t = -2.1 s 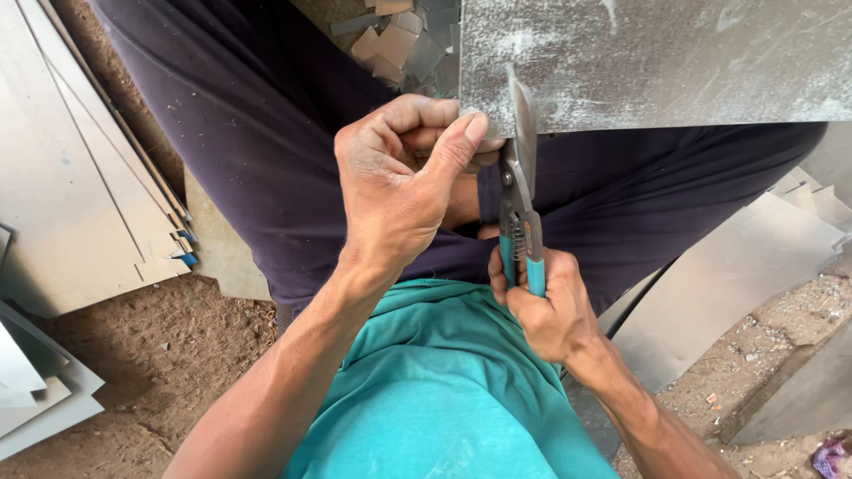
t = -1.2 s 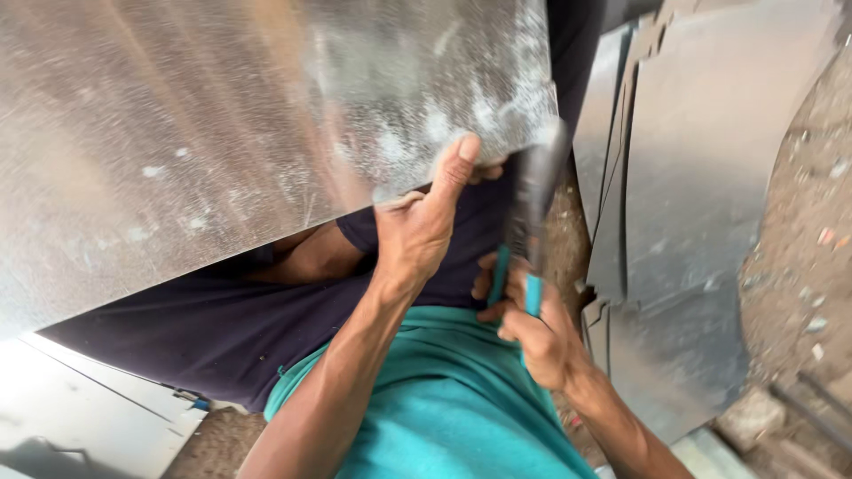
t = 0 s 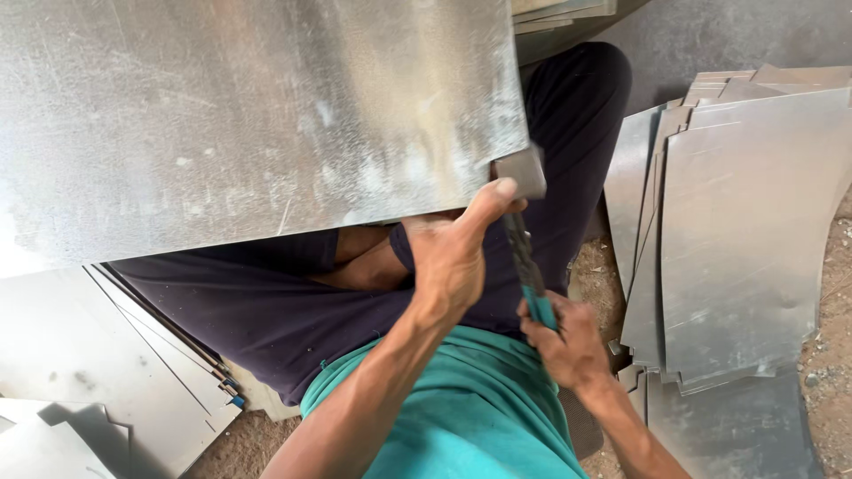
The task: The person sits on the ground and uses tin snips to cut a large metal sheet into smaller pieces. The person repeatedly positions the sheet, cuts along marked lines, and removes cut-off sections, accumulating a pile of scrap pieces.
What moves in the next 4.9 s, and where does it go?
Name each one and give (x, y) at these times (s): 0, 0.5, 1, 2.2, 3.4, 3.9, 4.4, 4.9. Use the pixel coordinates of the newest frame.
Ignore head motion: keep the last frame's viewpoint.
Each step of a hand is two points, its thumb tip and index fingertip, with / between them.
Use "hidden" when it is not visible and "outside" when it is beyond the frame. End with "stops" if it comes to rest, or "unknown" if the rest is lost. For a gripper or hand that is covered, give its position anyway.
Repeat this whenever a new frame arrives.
tin snips with teal handles: (524, 253) (516, 233) (503, 224) (365, 233) (501, 226) (498, 210) (534, 229) (478, 239)
large mottled metal sheet: (253, 113) (79, 69) outside hidden hidden hidden hidden hidden
large mottled metal sheet: hidden outside outside (356, 40) (294, 149) (293, 160) (281, 146) (368, 76)
left hand: (499, 192)/(483, 168) (272, 208)/(273, 189) outside (247, 214)/(262, 205) (448, 157)/(447, 142) (447, 156)/(449, 142) (463, 171)/(454, 154) (211, 207)/(227, 204)
right hand: (529, 322)/(525, 320) (519, 307)/(510, 296) (522, 283)/(512, 276) (395, 329)/(370, 275) (489, 317)/(471, 265) (485, 289)/(476, 286) (517, 296)/(513, 294) (497, 308)/(482, 299)

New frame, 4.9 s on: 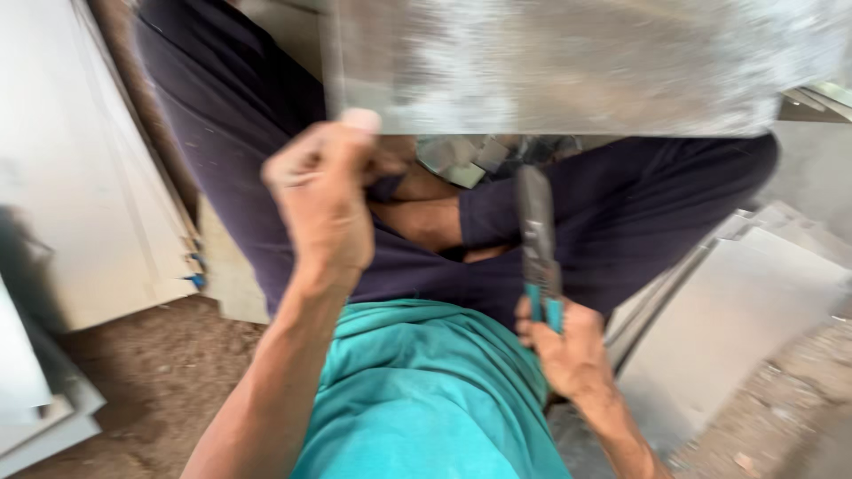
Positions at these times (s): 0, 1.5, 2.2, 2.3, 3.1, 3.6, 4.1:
tin snips with teal handles: (539, 253) (589, 284) (590, 249) (590, 248) (635, 276) (582, 272) (498, 213)
large mottled metal sheet: (572, 60) (456, 57) (479, 77) (475, 76) (450, 23) (560, 29) (599, 30)
left hand: (341, 120)/(352, 123) (538, 156)/(528, 182) (603, 178)/(599, 166) (601, 179)/(597, 166) (639, 185)/(630, 176) (269, 74)/(295, 76) (425, 152)/(434, 141)
right hand: (537, 324)/(520, 309) (560, 368)/(541, 312) (557, 327)/(543, 277) (559, 329)/(543, 284) (591, 329)/(583, 317) (565, 339)/(548, 330) (499, 320)/(468, 263)

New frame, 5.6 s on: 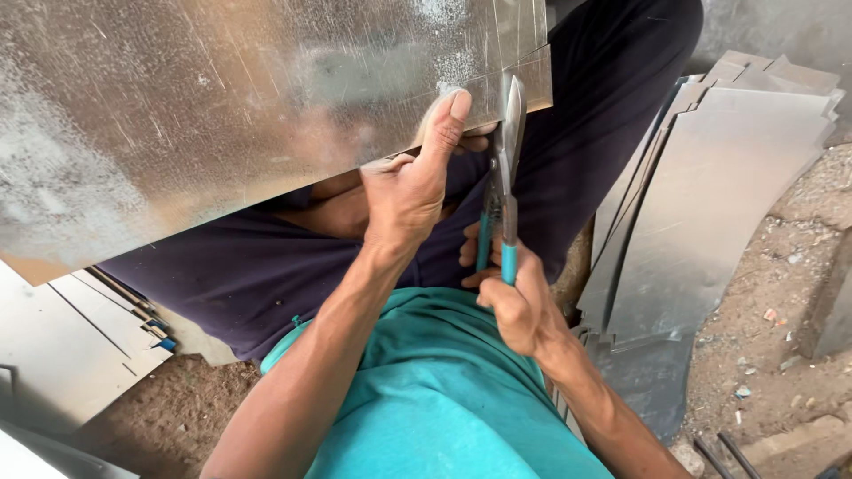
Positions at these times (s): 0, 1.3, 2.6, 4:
tin snips with teal handles: (502, 186) (506, 212) (410, 206) (505, 197)
large mottled metal sheet: (260, 100) (226, 92) (369, 47) (306, 18)
left hand: (465, 115)/(465, 96) (266, 191)/(262, 165) (248, 127)/(266, 148) (482, 114)/(481, 103)
right hand: (492, 287)/(473, 235) (535, 281)/(529, 278) (436, 288)/(423, 287) (485, 264)/(478, 256)

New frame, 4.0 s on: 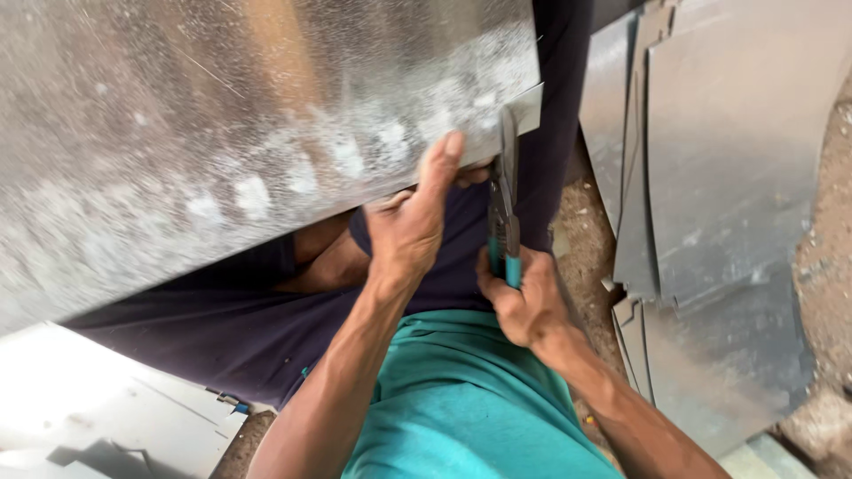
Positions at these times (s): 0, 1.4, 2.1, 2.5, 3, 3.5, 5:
tin snips with teal handles: (505, 206) (518, 172) (496, 182) (482, 189) (424, 225) (447, 210) (443, 251)
large mottled metal sheet: (253, 120) outside outside outside outside outside hidden
large smooth grey metal sheet: hidden hidden hidden hidden hidden outside (188, 140)
left hand: (443, 147)/(443, 134) outside outside outside (68, 92)/outside (209, 234)/(220, 210) (201, 201)/(256, 231)
right hand: (499, 279)/(492, 271) (533, 222)/(530, 217) unknown

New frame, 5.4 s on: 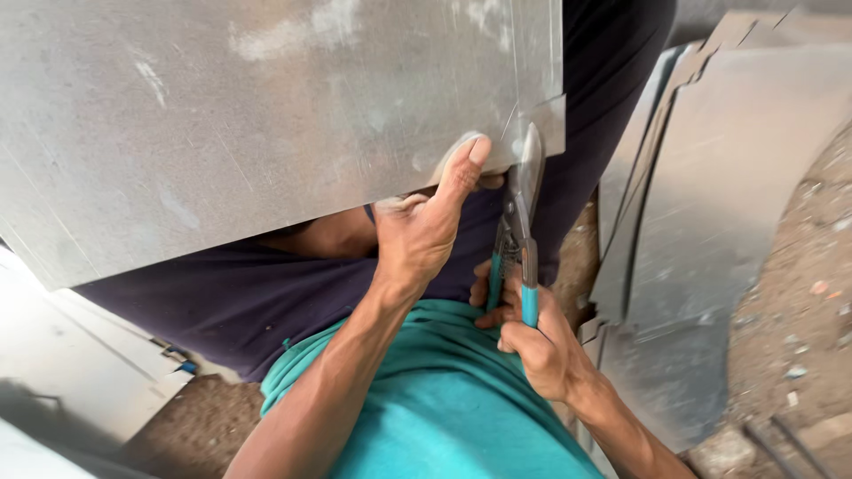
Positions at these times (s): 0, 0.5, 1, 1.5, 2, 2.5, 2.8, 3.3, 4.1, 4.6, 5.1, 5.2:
tin snips with teal handles: (519, 226) (516, 214) (544, 238) (524, 238) (453, 218) (466, 222) (534, 242) (558, 205) (589, 222) (543, 221) (442, 235) (428, 229)
large smooth grey metal sheet: (273, 106) (274, 117) (249, 103) (414, 50) (503, 16) (510, 33) (356, 67) (320, 96) (250, 67) (139, 138) (495, 1) (493, 4)
left hand: (479, 158)/(477, 147) (476, 156)/(474, 141) (504, 141)/(498, 134) (190, 190)/(228, 197) (343, 187)/(354, 177) (263, 55)/(305, 111) (337, 132)/(370, 177) (529, 126)/(527, 115) (558, 125)/(556, 113) outside/(16, 234) (313, 180)/(325, 161) (313, 178)/(326, 162)
right hand: (510, 330)/(479, 278) (500, 307)/(482, 288) (544, 301)/(537, 292) (534, 315)/(520, 307) (475, 326)/(444, 270) (489, 305)/(482, 306) (557, 324)/(528, 283) (527, 301)/(509, 249) (577, 279)/(571, 272) (553, 302)/(540, 298) (471, 345)/(431, 298) (455, 338)/(414, 288)

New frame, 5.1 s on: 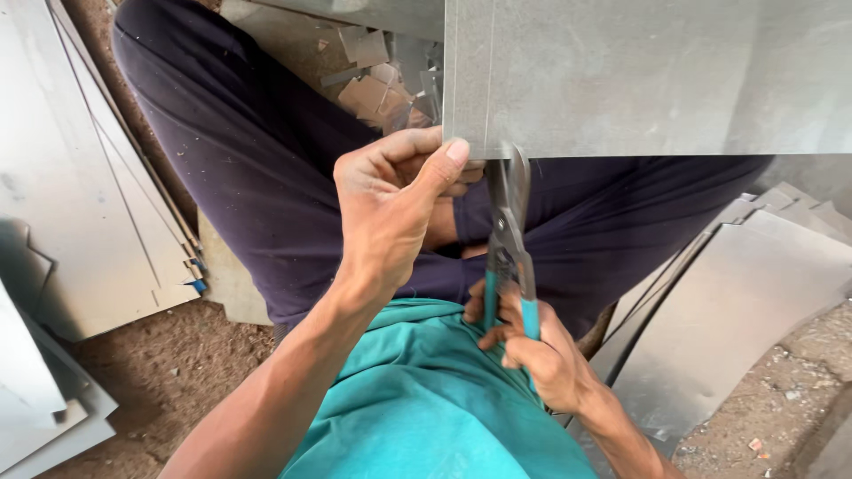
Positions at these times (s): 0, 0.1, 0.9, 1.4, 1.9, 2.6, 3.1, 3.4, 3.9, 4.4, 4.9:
tin snips with teal handles: (509, 246) (501, 236) (505, 227) (597, 270) (580, 256) (590, 270) (576, 276) (542, 263) (531, 233) (536, 229) (594, 272)
large smooth grey metal sheet: (646, 73) (640, 73) (630, 75) (419, 76) (429, 90) (423, 83) (420, 70) (658, 85) (630, 69) (621, 69) (538, 60)
left hand: (456, 153)/(462, 143) (455, 152)/(461, 144) (473, 26)/(451, 77) (546, 179)/(551, 198) (570, 181)/(570, 177) (619, 155)/(585, 137) (289, 96)/(329, 107) (470, 152)/(478, 152) (473, 152)/(483, 152) (478, 141)/(480, 148) (534, 102)/(525, 148)
right hand: (511, 350)/(474, 301) (500, 339)/(464, 286) (506, 318)/(499, 321) (565, 356)/(543, 309) (560, 343)/(537, 300) (590, 325)/(588, 314) (568, 348)/(557, 346) (549, 360)/(522, 320) (529, 342)/(503, 284) (534, 311)/(523, 308) (585, 341)/(563, 301)

